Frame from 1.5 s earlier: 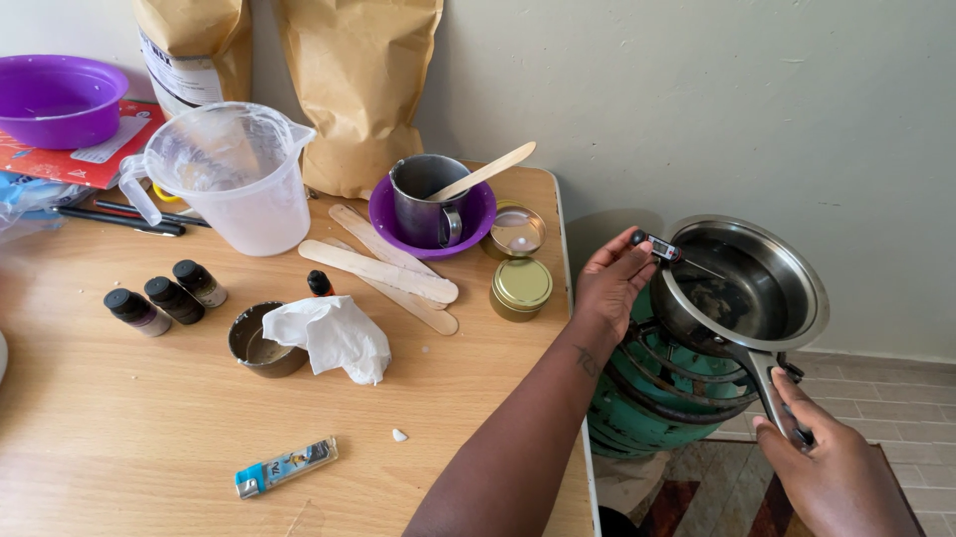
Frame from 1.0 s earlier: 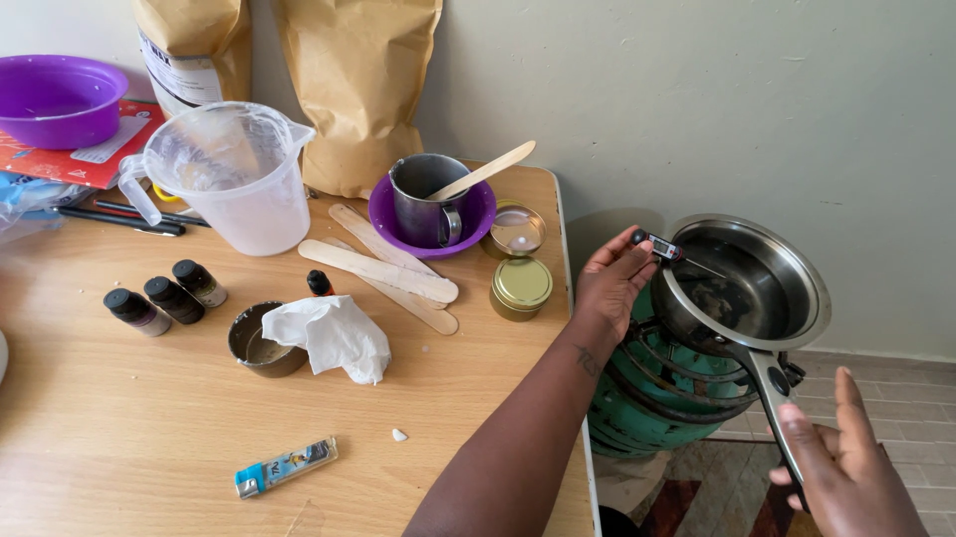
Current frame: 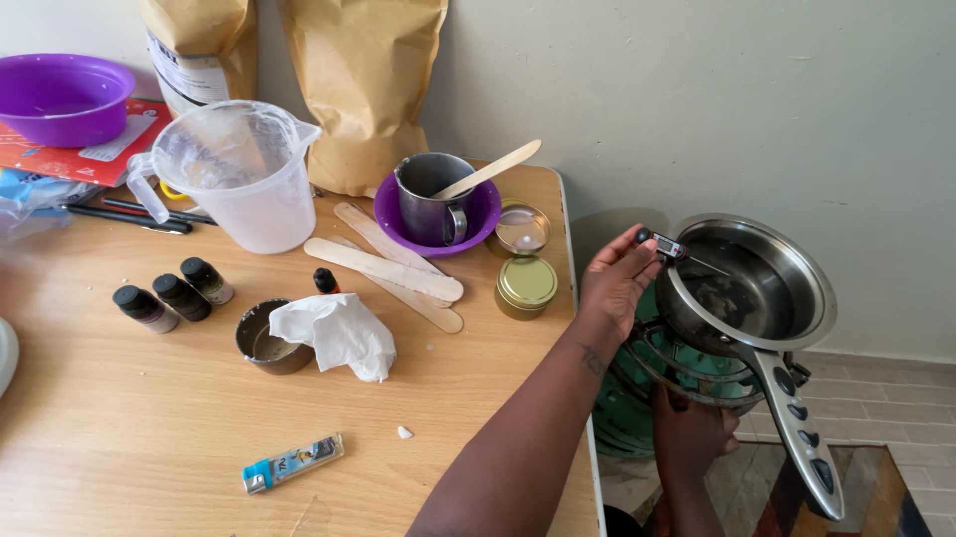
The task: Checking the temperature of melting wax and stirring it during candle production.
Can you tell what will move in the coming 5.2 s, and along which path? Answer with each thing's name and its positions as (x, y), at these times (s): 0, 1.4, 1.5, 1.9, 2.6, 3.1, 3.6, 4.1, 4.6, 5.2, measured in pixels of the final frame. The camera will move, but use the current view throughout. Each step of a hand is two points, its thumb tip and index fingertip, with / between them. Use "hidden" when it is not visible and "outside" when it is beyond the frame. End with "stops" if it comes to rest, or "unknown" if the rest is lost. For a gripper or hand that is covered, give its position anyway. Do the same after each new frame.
digital probe thermometer: (671, 248) (670, 247) (669, 246) (684, 266) (508, 494) (433, 384) (401, 405) (399, 400) (398, 403) (435, 390)
crumpled white tissue: (338, 333) (338, 333) (338, 333) (338, 333) (338, 333) (350, 337) (392, 383) (410, 339) (400, 325) (316, 289)
left hand: (651, 246)/(642, 229) (651, 245)/(641, 228) (650, 245)/(640, 228) (677, 274)/(658, 248) outside (314, 363)/(251, 326) (329, 374)/(334, 368) (354, 389)/(356, 341) (347, 373)/(340, 346) (226, 333)/(210, 319)
right hand: (664, 387)/(681, 390) (662, 386)/(667, 396) (663, 383)/(679, 378) (668, 386)/(699, 377) (556, 488)/(523, 450) (425, 399)/(434, 375) (400, 425)/(407, 393) (413, 421)/(407, 399) (414, 423)/(408, 404) (467, 396)/(460, 390)

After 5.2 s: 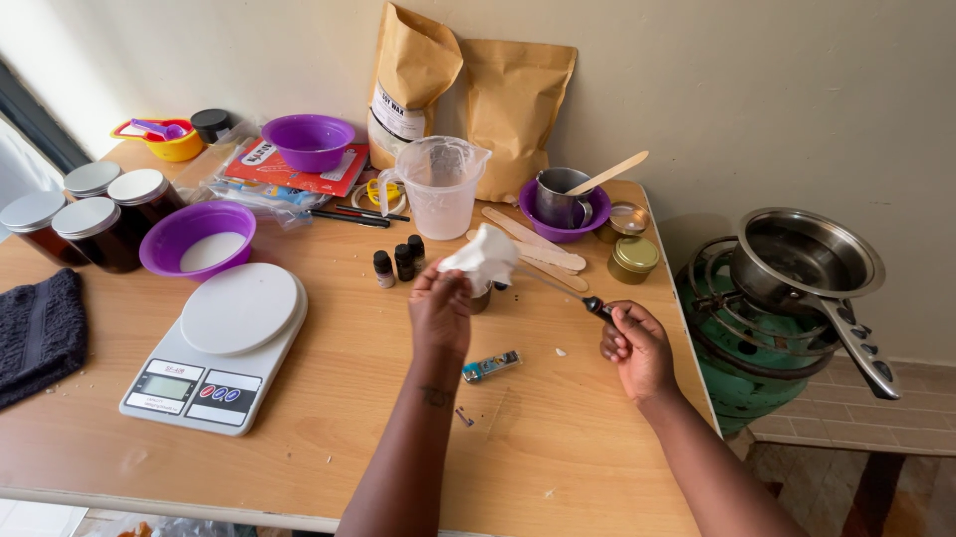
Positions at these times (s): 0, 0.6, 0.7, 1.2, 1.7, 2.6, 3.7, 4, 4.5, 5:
digital probe thermometer: (593, 306) (590, 303) (584, 305) (556, 310) stops
crumpled white tissue: (484, 258) (316, 310) (328, 318) stops
small open metal wax tin: (480, 300) (480, 300) (468, 284) (472, 277) (622, 298) (838, 257) (817, 234) stops
left hand: (458, 269)/(444, 262) (417, 275)/(391, 252) (469, 298)/(422, 247) (487, 297)/(439, 254) (634, 340)/(587, 244) (718, 264)/(726, 276) (747, 276)/(749, 299) (748, 276)/(750, 300) (738, 275)/(741, 299) (717, 274)/(727, 296)
right hand: (614, 310)/(606, 310) (602, 314)/(601, 300) (594, 320)/(601, 299) (584, 327)/(601, 298) (625, 337)/(652, 263) (833, 274)/(887, 232) (829, 225)/(890, 194) outside (768, 252)/(776, 247) (660, 193)/(674, 167)

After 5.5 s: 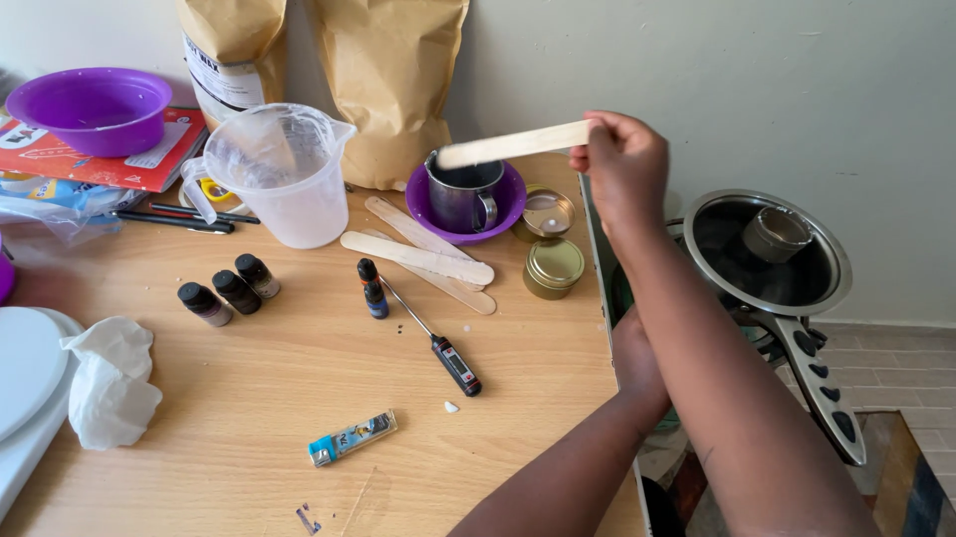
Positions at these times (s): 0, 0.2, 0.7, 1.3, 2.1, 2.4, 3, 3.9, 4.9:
wax-tipped wooden stick: (520, 143) (560, 138) (621, 153) (527, 164) (513, 172) stops
flat wooden stirring stick: (441, 280) (441, 280) (441, 280) (441, 280) (441, 280) (441, 280) (441, 280) (445, 296) (462, 257)
left hand: (652, 305)/(667, 325) (661, 309)/(677, 328) (668, 308)/(683, 328) (662, 314)/(679, 326) (511, 358)/(513, 346) (361, 316)/(354, 327) (369, 273)/(384, 244) (363, 252)/(364, 236) (324, 243)/(330, 233)
right hand: (594, 126)/(587, 116) (652, 133)/(644, 122) (738, 171)/(728, 157) (598, 148)/(589, 144) (601, 327)/(592, 325) (511, 313)/(520, 306) (508, 314)/(512, 308) (493, 318)/(492, 315) (539, 304)/(519, 309)

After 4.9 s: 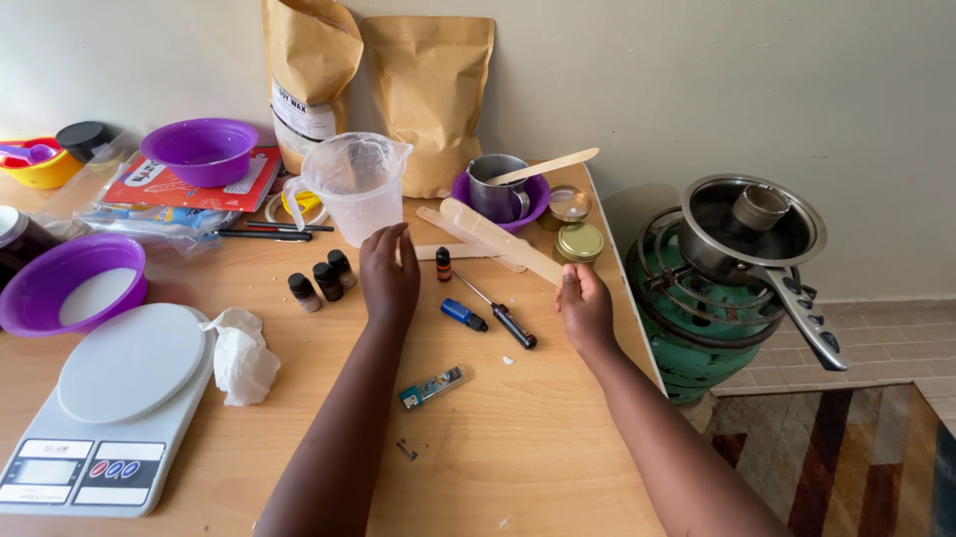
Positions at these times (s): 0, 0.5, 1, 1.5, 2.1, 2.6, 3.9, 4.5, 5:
small blue dye bottle: (463, 315) (463, 315) (480, 317) (458, 313) (400, 281) (396, 278) hidden (390, 280) (366, 281)
left hand: (402, 233)/(406, 226) (465, 293)/(467, 281) (460, 326)/(471, 307) (443, 330)/(445, 309) (408, 295)/(395, 281) (411, 291)/(391, 271) (429, 280)/(410, 246) (416, 293)/(373, 274) (372, 298)/(364, 291)

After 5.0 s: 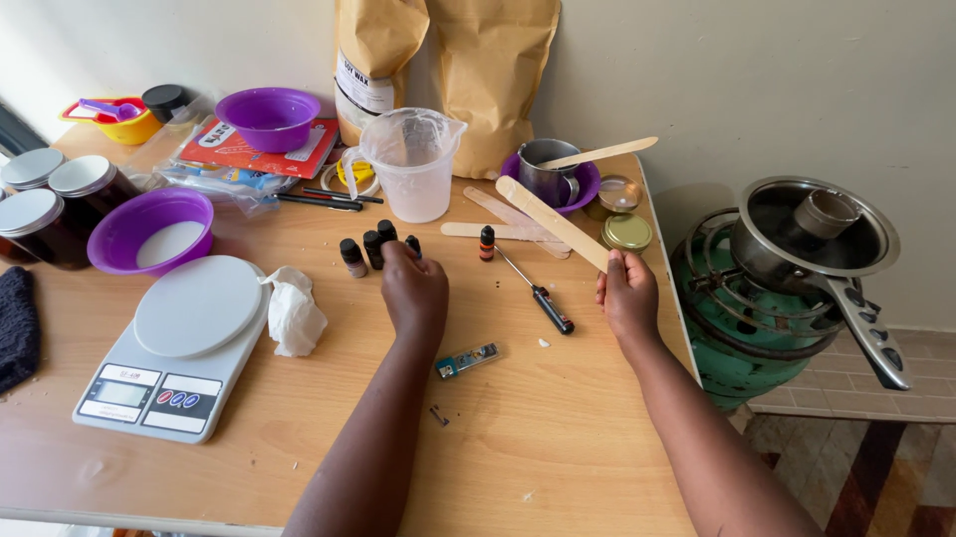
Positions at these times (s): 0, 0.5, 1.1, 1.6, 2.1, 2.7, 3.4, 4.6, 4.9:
small orange-red dye bottle: (487, 243) (487, 243) (487, 243) (467, 192) (489, 193) (401, 259) (391, 264) (383, 262) (381, 259)
left hand: (418, 266)/(411, 259) (502, 285)/(501, 255) (482, 260)/(476, 247) (486, 213)/(469, 210) (486, 214)/(477, 214) (411, 277)/(394, 269) (453, 287)/(424, 256) (384, 281)/(377, 288) (418, 277)/(412, 284)

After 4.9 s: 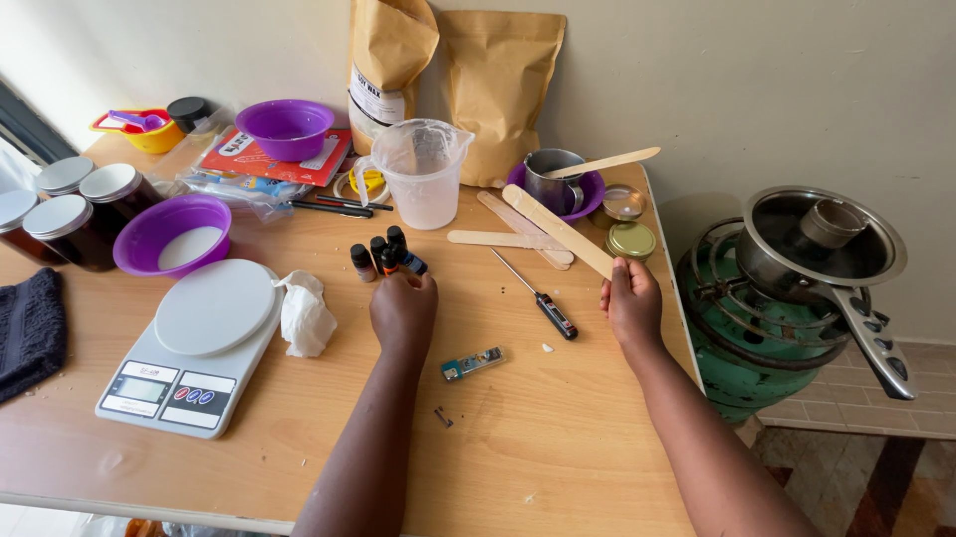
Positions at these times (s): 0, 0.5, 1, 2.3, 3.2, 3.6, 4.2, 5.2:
flat wooden stirring stick: (560, 233) (559, 233) (560, 232) (560, 235) outside (925, 192) (916, 193) (887, 204)
left hand: (424, 281)/(418, 288) (428, 272)/(413, 283) (438, 282)/(417, 288) (442, 272)/(434, 266) (817, 330)/(812, 350) (878, 321)/(875, 351) (891, 323)/(887, 348) (889, 327)/(885, 355)
right hand: (619, 263)/(604, 270) (617, 263)/(602, 271) (618, 263)/(603, 269) (620, 265)/(606, 272) outside outside outside (936, 189)/(943, 182)

